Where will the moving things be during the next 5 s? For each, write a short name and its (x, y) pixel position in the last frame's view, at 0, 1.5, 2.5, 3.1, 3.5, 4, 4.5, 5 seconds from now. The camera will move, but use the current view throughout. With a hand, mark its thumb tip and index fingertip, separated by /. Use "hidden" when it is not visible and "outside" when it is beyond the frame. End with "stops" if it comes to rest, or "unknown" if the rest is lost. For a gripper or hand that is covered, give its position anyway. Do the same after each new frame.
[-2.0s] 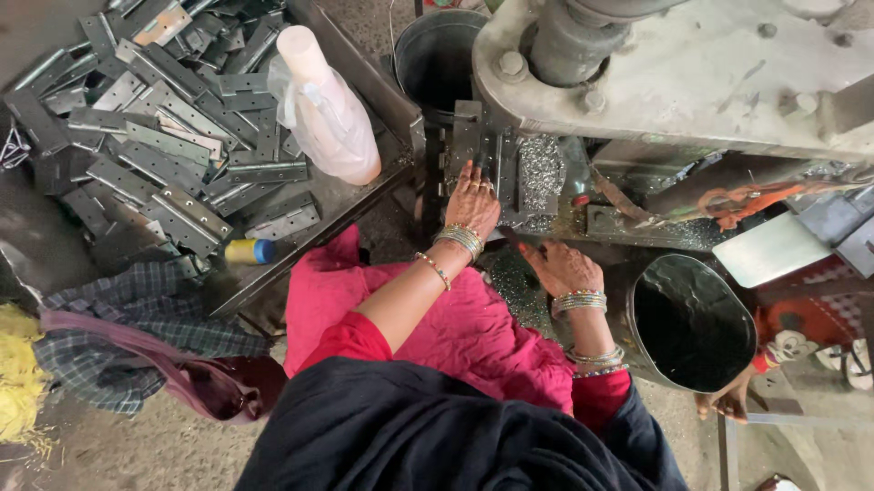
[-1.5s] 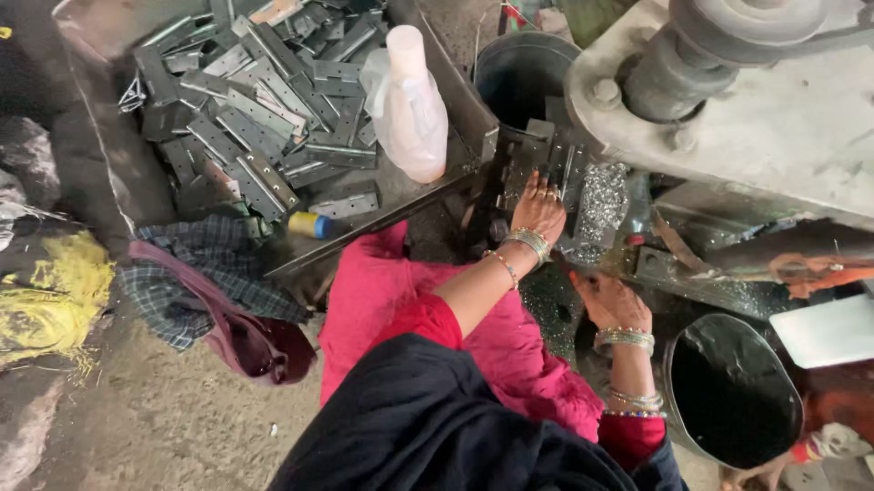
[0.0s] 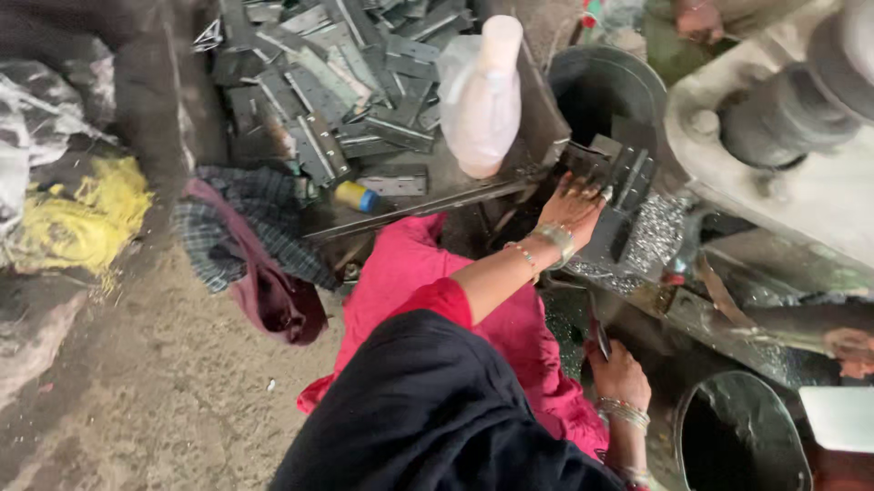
dark steel hinge: (621, 177) (627, 202) hidden hidden hidden hidden hidden hidden
dark steel hinge: (399, 134) hidden (604, 217) (613, 209) (608, 202) (608, 193) (611, 190) (608, 197)
bent metal drill press lever: (598, 331) (606, 305) (588, 336) (600, 331) (599, 302) (596, 310) (595, 310) (630, 301)
left hand: (592, 211)/(606, 188) (440, 174)/(456, 169) (582, 265)/(591, 237) (594, 240)/(596, 224) (593, 242)/(585, 234) (601, 228)/(595, 222) (610, 205)/(604, 199) (586, 240)/(584, 230)
right hand: (587, 340)/(605, 350) (625, 314)/(642, 327) (578, 356)/(593, 365) (588, 341)/(606, 351) (603, 321)/(624, 326) (600, 329)/(624, 335) (602, 329)/(619, 335) (632, 304)/(644, 308)

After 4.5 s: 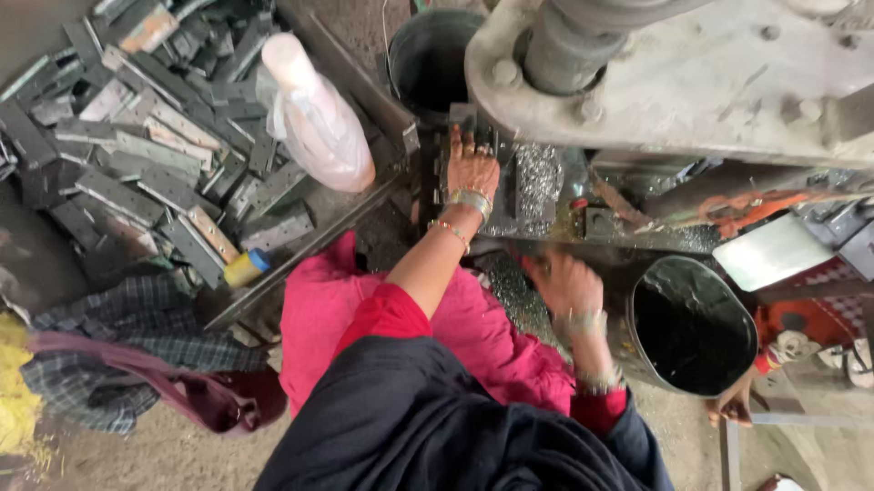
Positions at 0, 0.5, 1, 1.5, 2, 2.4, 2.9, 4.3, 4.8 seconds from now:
dark steel hinge: (485, 139) (485, 146) (501, 141) (488, 168) (494, 167) (482, 163) (486, 156) (483, 143) (483, 147)
bent metal drill press lever: (519, 256) (538, 239) (536, 263) (534, 267) (540, 259) (519, 247) (518, 253) stops
left hand: (488, 155)/(482, 151) (483, 196)/(478, 187) (514, 204)/(519, 177) (483, 234)/(478, 223) (493, 222)/(485, 214) (485, 214)/(483, 195) (488, 204)/(485, 188) (487, 164)/(480, 163) (484, 175)/(480, 161)
right hand: (531, 271)/(550, 268) (539, 242)/(553, 240) (562, 227)/(568, 236) (561, 234)/(567, 247) (560, 226)/(571, 224) (542, 244)/(555, 237) (532, 277)/(553, 276) (528, 282)/(545, 280) (524, 274)/(547, 279)

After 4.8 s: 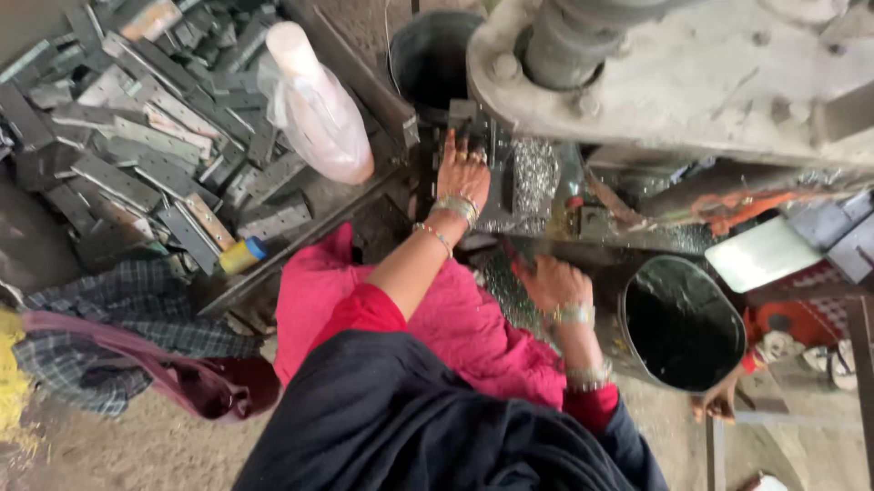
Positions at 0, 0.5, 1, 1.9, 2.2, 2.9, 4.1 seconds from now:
dark steel hinge: (275, 177) hidden hidden (455, 195) (499, 203) (480, 171) (502, 168)
bent metal drill press lever: (512, 255) (525, 273) (517, 254) (516, 251) (516, 238) (516, 276) (519, 244)
left hand: (483, 169)/(479, 155) (474, 187)/(472, 157) (274, 189)/(272, 188) (437, 223)/(455, 206) (495, 244)/(507, 228) (484, 212)/(478, 205) (490, 202)/(484, 195)
right hand: (518, 269)/(541, 276) (528, 280)/(544, 278) (532, 239)/(553, 238) (529, 234)/(551, 237) (520, 243)/(546, 247) (519, 292)/(537, 297) (522, 245)/(549, 250)

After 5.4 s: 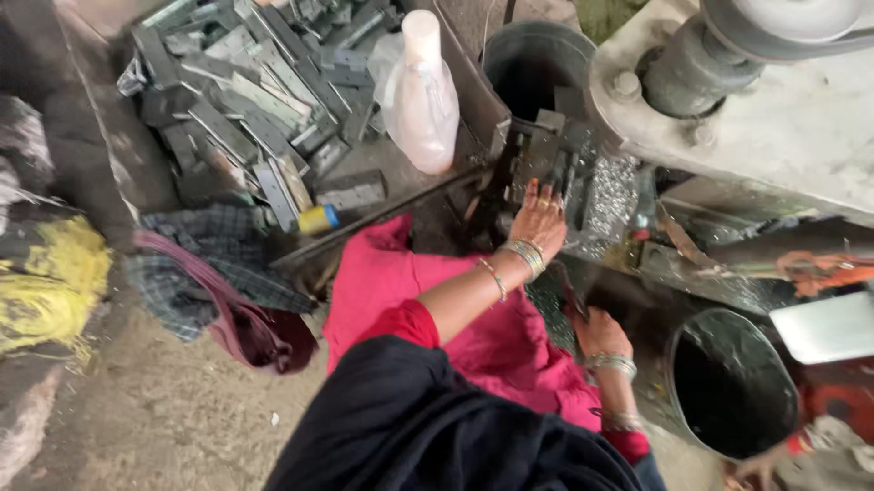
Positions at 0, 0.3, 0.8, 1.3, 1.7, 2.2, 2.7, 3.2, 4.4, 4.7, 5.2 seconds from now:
dark steel hinge: (565, 184) (571, 189) (553, 180) (559, 175) (559, 170) (561, 162) (558, 157) (556, 165) (564, 167) (578, 167) (571, 241)
bent metal drill press lever: (572, 299) (577, 289) (568, 286) (569, 303) (563, 294) (571, 304) (569, 303) (564, 307) (565, 304) (571, 318) (595, 303)
left hand: (561, 219)/(558, 204) (561, 230)/(555, 214) (554, 218)/(545, 199) (556, 210)/(552, 194) (557, 199)/(554, 189) (560, 170)/(553, 167) (556, 184)/(553, 173) (558, 191)/(561, 172) (558, 186)/(553, 180) (568, 174)/(565, 166) (549, 275)/(555, 256)
right hand: (569, 315)/(587, 324) (578, 300)/(600, 310) (566, 300)/(588, 304) (567, 306)/(585, 312) (565, 308)/(583, 316) (565, 305)/(588, 310) (561, 313)/(580, 325) (562, 319)/(582, 331) (561, 315)/(584, 326) (558, 321)/(576, 332) (621, 272)/(633, 275)

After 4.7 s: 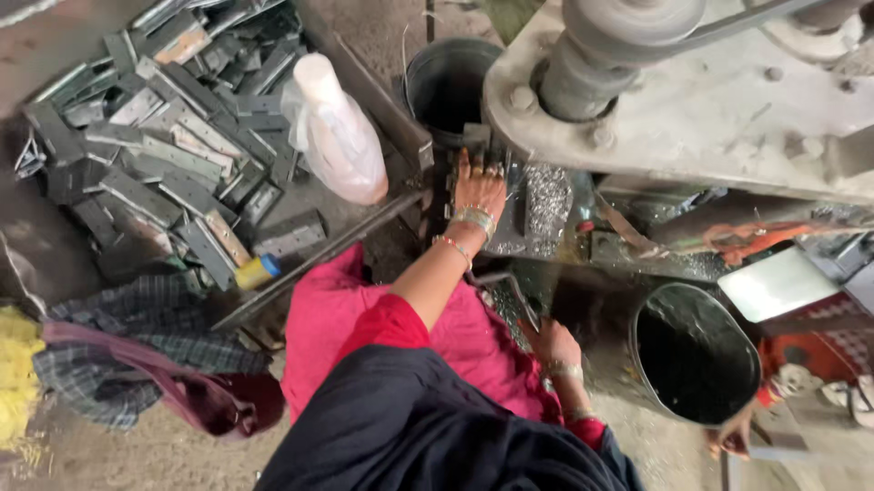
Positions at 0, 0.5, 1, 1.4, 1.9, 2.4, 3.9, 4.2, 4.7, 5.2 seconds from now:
dark steel hinge: (501, 164) (506, 237) (496, 187) (493, 204) (491, 198) (485, 199) (483, 186) (487, 182) (485, 171) (490, 176)
bent metal drill press lever: (526, 308) (538, 293) (534, 286) (534, 286) (529, 277) (518, 278) (513, 287) (516, 290) (518, 301) (519, 303)
left hand: (493, 172)/(489, 164) (492, 273)/(495, 254) (512, 232)/(509, 212) (496, 254)/(489, 243) (492, 241)/(487, 227) (487, 240)/(480, 222) (487, 220)/(479, 203) (487, 216)/(480, 204) (491, 202)/(485, 195) (486, 184)/(482, 175)
right hand: (513, 314)/(533, 320) (554, 259)/(567, 259) (558, 256)/(571, 256) (552, 251)/(567, 254) (548, 245)/(564, 247) (534, 274)/(551, 281) (519, 294)/(541, 298) (512, 301)/(537, 301) (518, 315)/(538, 319) (520, 308)/(543, 314)

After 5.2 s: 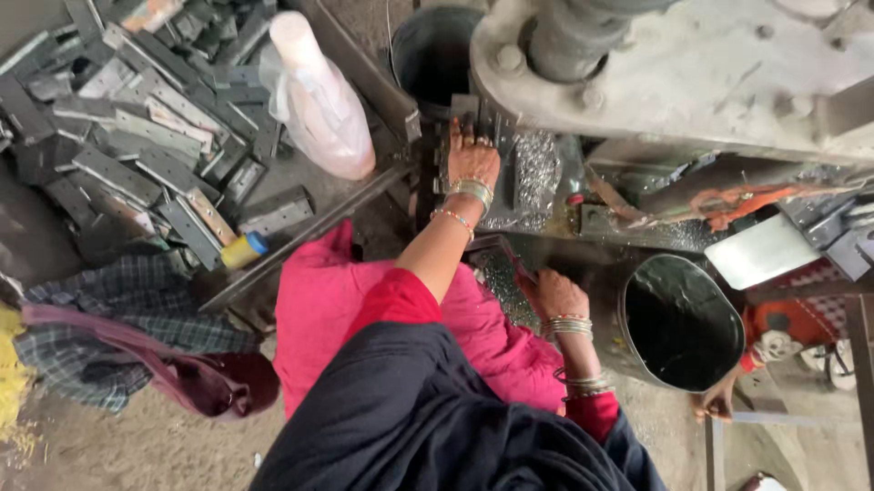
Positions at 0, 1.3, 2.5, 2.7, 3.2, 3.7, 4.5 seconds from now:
dark steel hinge: (489, 134) (490, 157) (485, 133) (489, 128) hidden hidden hidden
bent metal drill press lever: (518, 266) (519, 247) (518, 259) (519, 238) (523, 245) (531, 242) (530, 242)
left hand: (485, 142)/(480, 133) (489, 204)/(482, 197) (492, 166)/(483, 160) (490, 177)/(486, 180) (384, 223)/(382, 206) (287, 192)/(278, 175) (320, 195)/(296, 154)
right hand: (518, 271)/(541, 277) (522, 243)/(539, 236) (516, 260)/(538, 263) (529, 242)/(543, 238) (539, 217)/(555, 218) (557, 214)/(569, 217) (552, 216)/(567, 219)

